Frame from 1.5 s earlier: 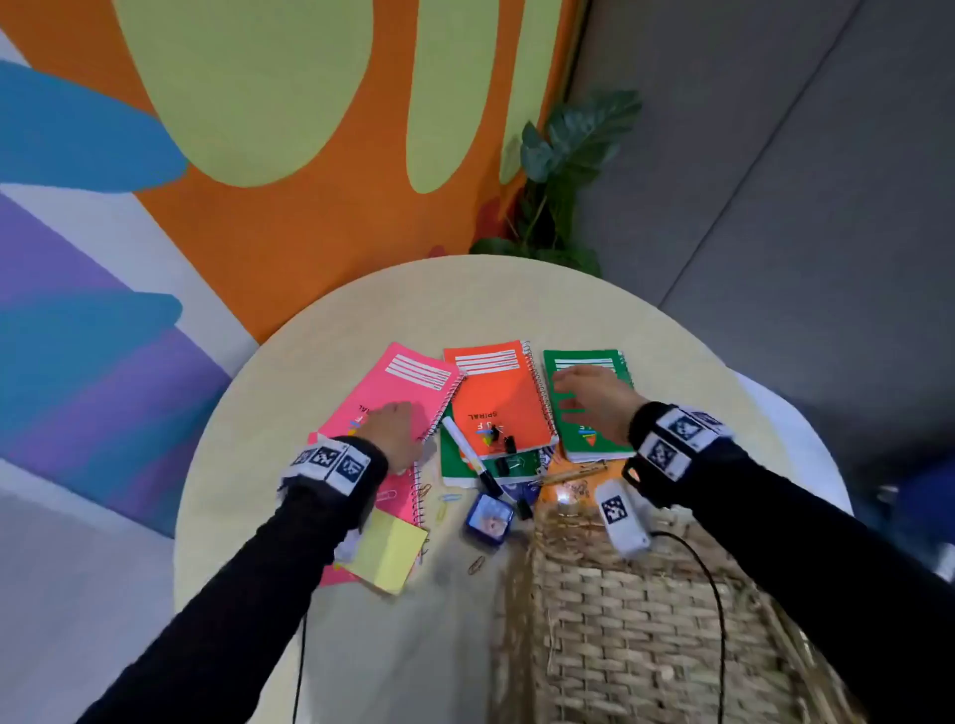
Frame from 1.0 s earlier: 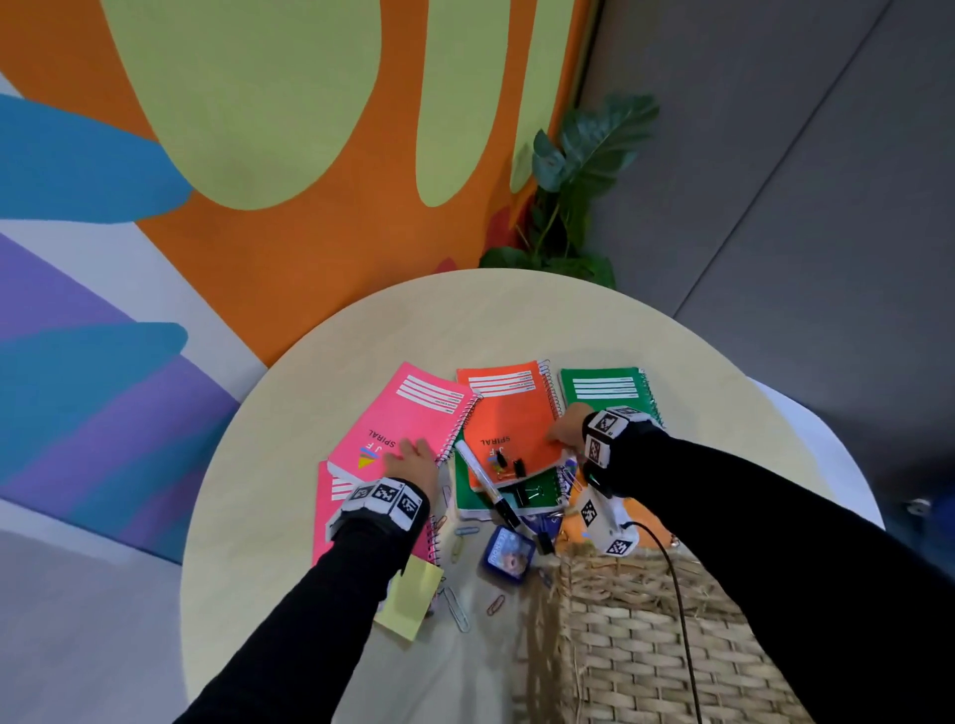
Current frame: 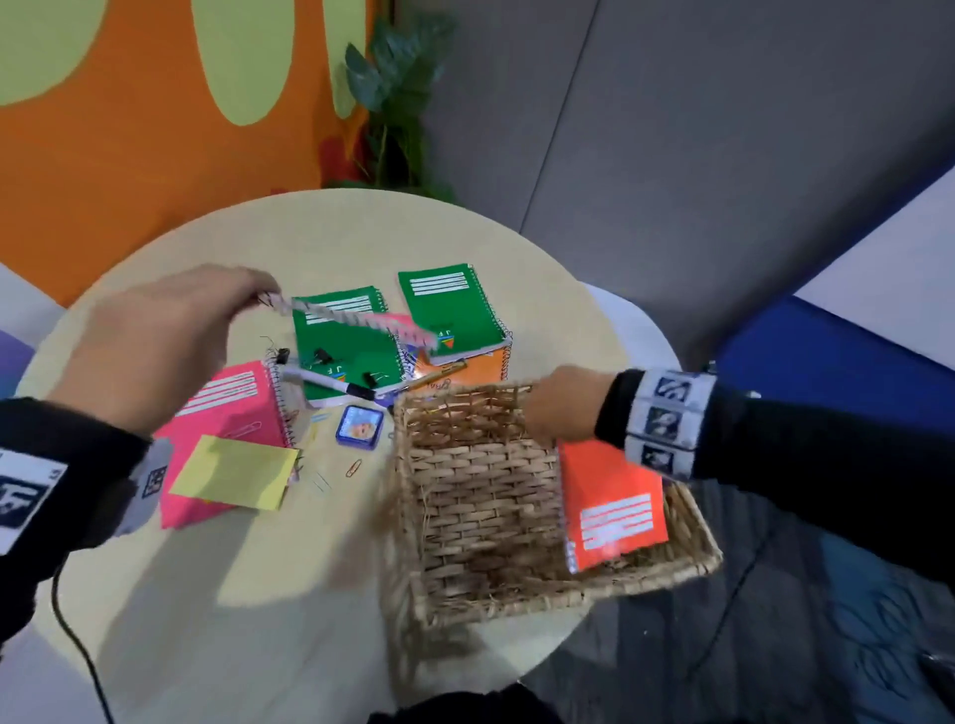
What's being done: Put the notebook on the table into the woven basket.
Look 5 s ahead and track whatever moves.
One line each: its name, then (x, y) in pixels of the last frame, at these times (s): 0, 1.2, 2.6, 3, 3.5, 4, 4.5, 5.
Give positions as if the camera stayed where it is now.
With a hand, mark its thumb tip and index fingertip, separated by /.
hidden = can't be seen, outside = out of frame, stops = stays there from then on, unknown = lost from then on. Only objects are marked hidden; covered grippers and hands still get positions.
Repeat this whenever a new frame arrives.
light pink spiral notebook: (358, 318) (591, 506) (580, 544) (580, 544) (580, 544) (580, 544) (580, 544) hidden
red-orange spiral notebook: (612, 502) (525, 459) (525, 459) (525, 459) (525, 459) hidden hidden hidden
large green spiral notebook: (346, 343) (346, 343) (349, 327) (342, 273) (267, 308) (371, 458) (520, 411) (588, 507)
small green spiral notebook: (451, 311) (451, 311) (448, 321) (468, 278) (601, 469) (581, 509) (553, 422) (553, 422)
left hand: (215, 302)/(295, 306) (307, 335)/(302, 316) (348, 290)/(362, 299) (324, 238)/(341, 249) (200, 300)/(209, 325) (311, 451)/(308, 473) (460, 423)/(474, 425) (288, 467)/(300, 452)
right hand: (548, 423)/(560, 433) (616, 507)/(602, 497) (454, 327)/(494, 311) (489, 262)/(488, 257) (572, 384)/(559, 399) (533, 473)/(513, 476) (561, 430)/(544, 391) (612, 517)/(628, 507)

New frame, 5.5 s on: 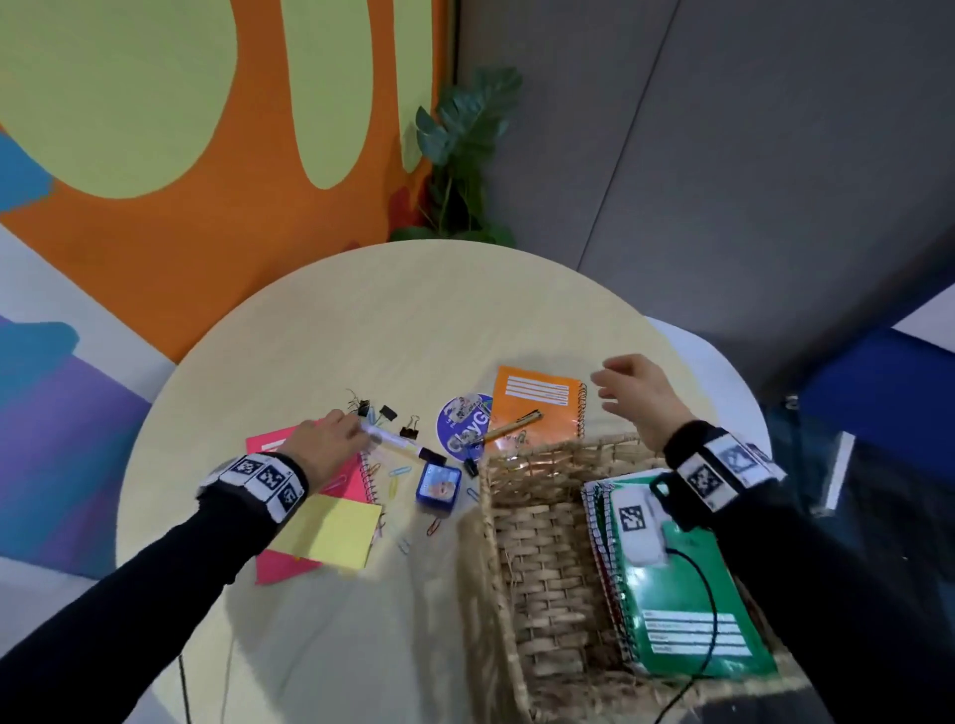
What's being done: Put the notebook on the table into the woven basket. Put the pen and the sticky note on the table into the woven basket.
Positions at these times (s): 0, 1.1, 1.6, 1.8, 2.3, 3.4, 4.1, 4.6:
small orange spiral notebook: (536, 411) (531, 392) (597, 311) (664, 392) (668, 549) (641, 478) stops
hot pink spiral notebook: (310, 493) (336, 466) (395, 377) (359, 377) (450, 463) (674, 571) (665, 554) (665, 554)
gold pen: (507, 428) (507, 428) (507, 428) (507, 428) (507, 428) (507, 428) (507, 428) (438, 400)
left hand: (348, 456)/(376, 429) (341, 402)/(362, 406) (324, 358)/(323, 346) (319, 375)/(301, 358) (391, 472)/(389, 479) (383, 582)/(394, 580) (385, 441)/(408, 416) (407, 445)/(411, 437)
right hand: (590, 377)/(599, 369) (557, 360)/(555, 357) (650, 278)/(629, 265) (697, 390)/(648, 405) (670, 616)/(623, 603) (704, 576)/(722, 563) (433, 375)/(440, 381) (427, 384)/(430, 383)

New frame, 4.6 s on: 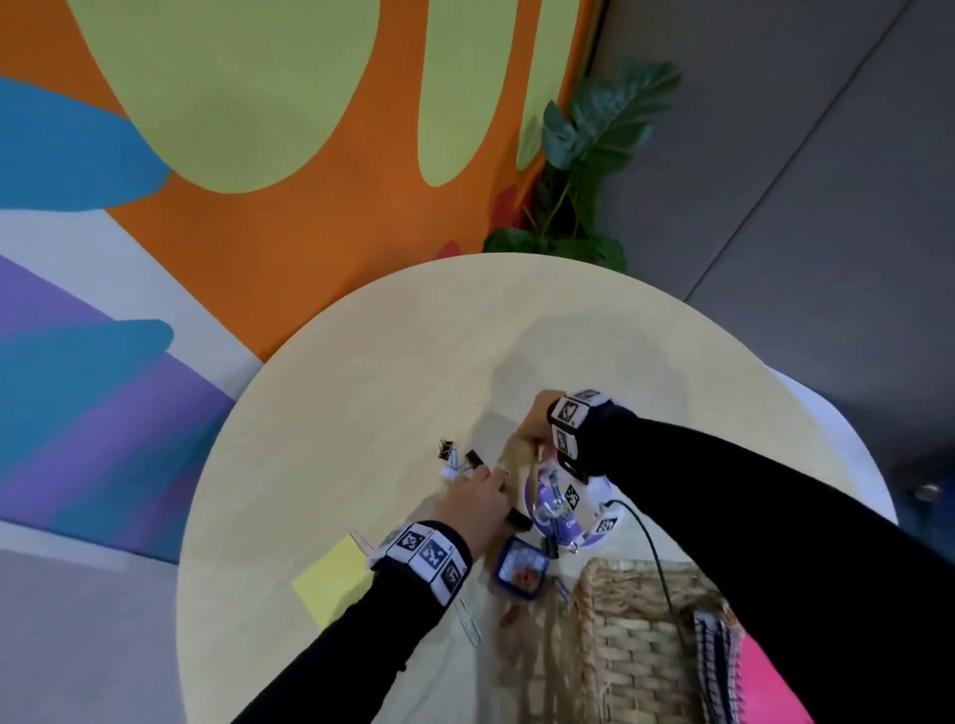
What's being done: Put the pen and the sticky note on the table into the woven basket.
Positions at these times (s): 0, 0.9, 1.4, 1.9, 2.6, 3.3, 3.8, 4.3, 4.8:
white marker pen with black cap: (500, 508) (608, 576) outside outside (660, 719) (657, 698) stops
gold pen: (533, 466) (625, 607) (679, 689) stops
small blue square box: (522, 567) (522, 567) (522, 567) (522, 567) (522, 567) (603, 613) (688, 660) outside outside
yellow sticky note pad: (334, 581) (334, 581) (334, 581) (334, 581) (334, 581) (374, 640) (385, 614) (503, 670) (653, 703)
left hand: (489, 511)/(494, 497) (655, 586)/(644, 540) outside/(693, 699) outside/(680, 723) (426, 544)/(433, 535) (355, 604)/(410, 556) (363, 602)/(388, 587) (537, 676)/(540, 551) (662, 643)/(657, 641)
right hand: (525, 446)/(526, 444) (672, 648)/(671, 620) (760, 652)/(772, 688) outside (550, 582)/(546, 592) (471, 546)/(481, 502) outside/(674, 652) outside outside

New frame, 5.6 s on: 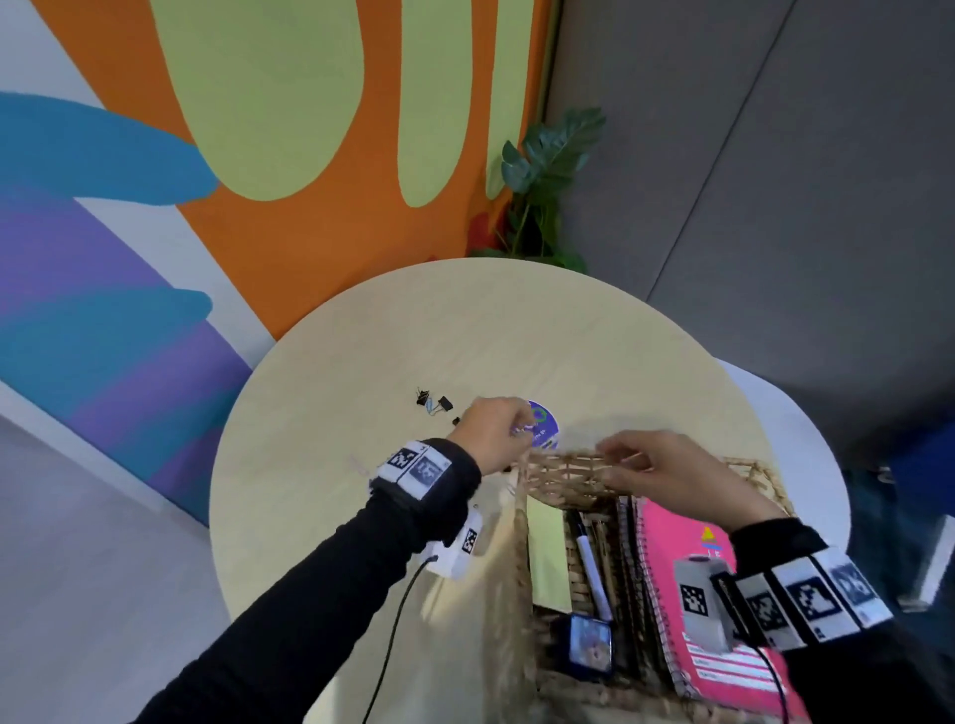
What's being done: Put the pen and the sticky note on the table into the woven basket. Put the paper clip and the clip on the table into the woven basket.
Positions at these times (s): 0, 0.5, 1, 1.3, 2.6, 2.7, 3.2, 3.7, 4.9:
black binder clip: (422, 397) (422, 397) (424, 395) (416, 378) hidden hidden (567, 547) (567, 547) hidden
black binder clip: (445, 403) (445, 403) (484, 380) (517, 362) hidden hidden (564, 529) (564, 529) hidden
black binder clip: (504, 460) (504, 460) (504, 460) (504, 460) (504, 460) (504, 460) (504, 460) (506, 462) (563, 553)
left hand: (524, 433)/(526, 427) (406, 407)/(403, 379) (426, 398)/(429, 387) (417, 383)/(422, 379) (608, 522)/(607, 521) (614, 516)/(607, 515) (451, 413)/(454, 410) (469, 418)/(458, 408) (551, 467)/(542, 453)
right hand: (600, 477)/(596, 461) (443, 379)/(445, 379) (447, 388)/(453, 383) (515, 372)/(512, 363) (710, 512)/(709, 515) (702, 501)/(701, 506) (521, 364)/(512, 373) (510, 456)/(487, 459) (569, 571)/(569, 552)

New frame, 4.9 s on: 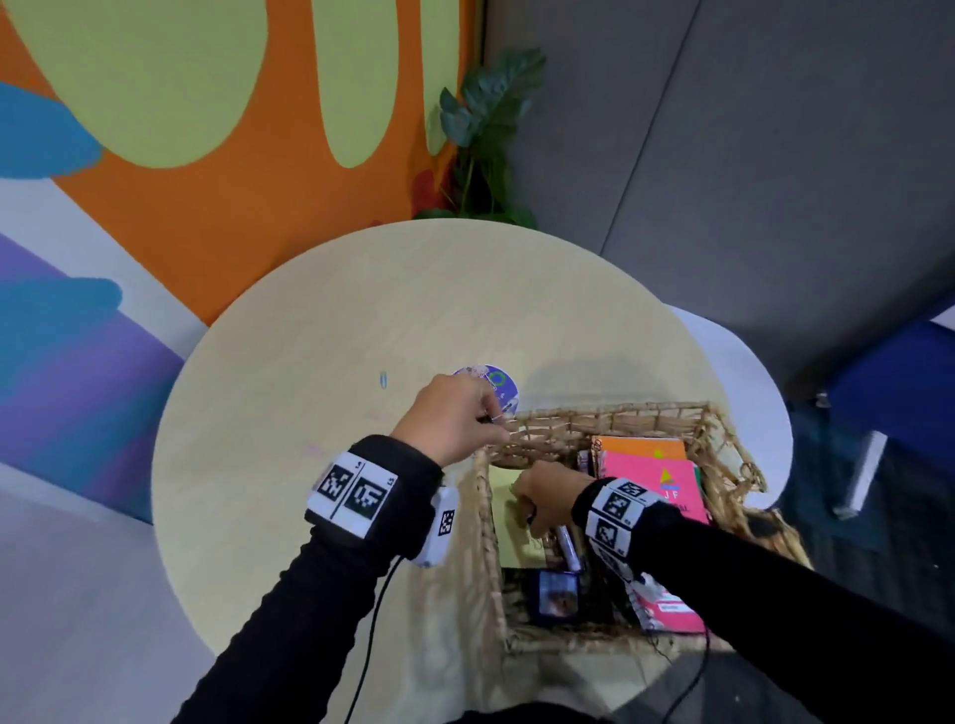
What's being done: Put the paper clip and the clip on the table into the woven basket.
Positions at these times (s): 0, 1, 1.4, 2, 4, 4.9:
left hand: (509, 435)/(499, 421) (565, 461)/(553, 459) (339, 423)/(337, 415) (311, 443)/(302, 448) (549, 491)/(552, 491) (412, 432)/(406, 427)
right hand: (536, 532)/(535, 514) (615, 468)/(616, 472) (392, 388)/(391, 384) (380, 414)/(389, 410) (611, 492)/(616, 501) (422, 335)/(421, 345)

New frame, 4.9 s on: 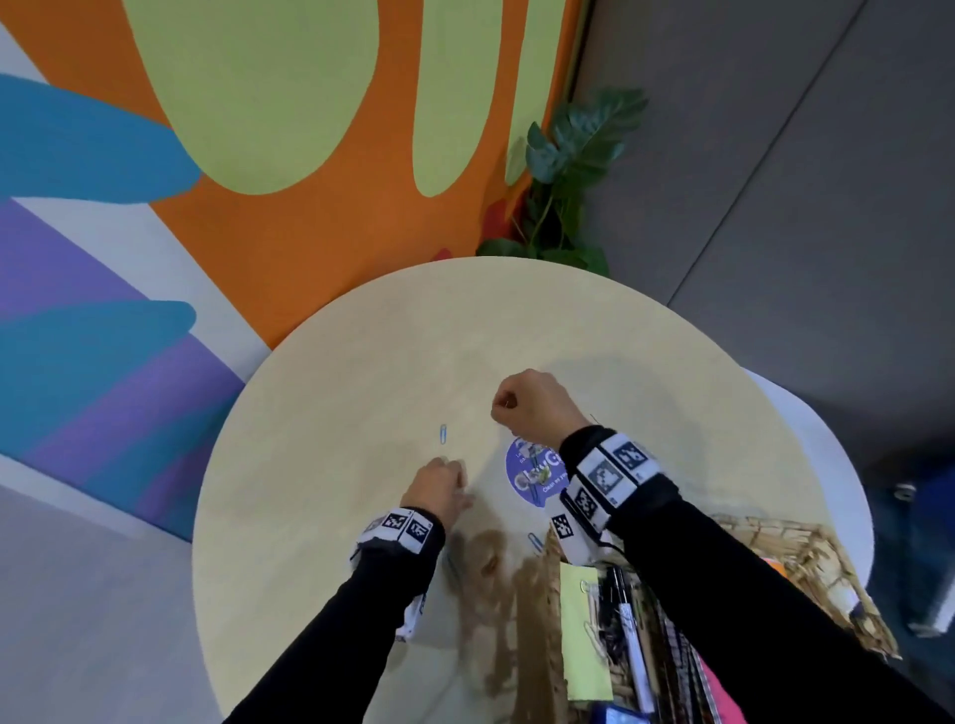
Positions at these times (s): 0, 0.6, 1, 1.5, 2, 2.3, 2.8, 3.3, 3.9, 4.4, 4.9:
large pale blue paper clip: (455, 575) (455, 575) (455, 575) (455, 575) (455, 575) (455, 575) (455, 575) hidden hidden (387, 577) (453, 528)
left hand: (470, 501)/(464, 494) (461, 505)/(458, 487) (455, 495)/(464, 481) (487, 444)/(487, 443) (572, 559)/(576, 559) (613, 589)/(608, 588) (612, 624)/(609, 632) (446, 547)/(453, 547) (441, 573)/(441, 568) (394, 577)/(392, 578) (458, 551)/(454, 537)
right hand: (502, 407)/(498, 416) (438, 445)/(450, 431) (440, 420)/(445, 418) (603, 528)/(601, 535) (599, 606)/(608, 612) (643, 595)/(652, 611) (676, 637)/(677, 657) (570, 491)/(560, 499) (462, 501)/(463, 497) (439, 514)/(451, 494) (605, 558)/(599, 563)

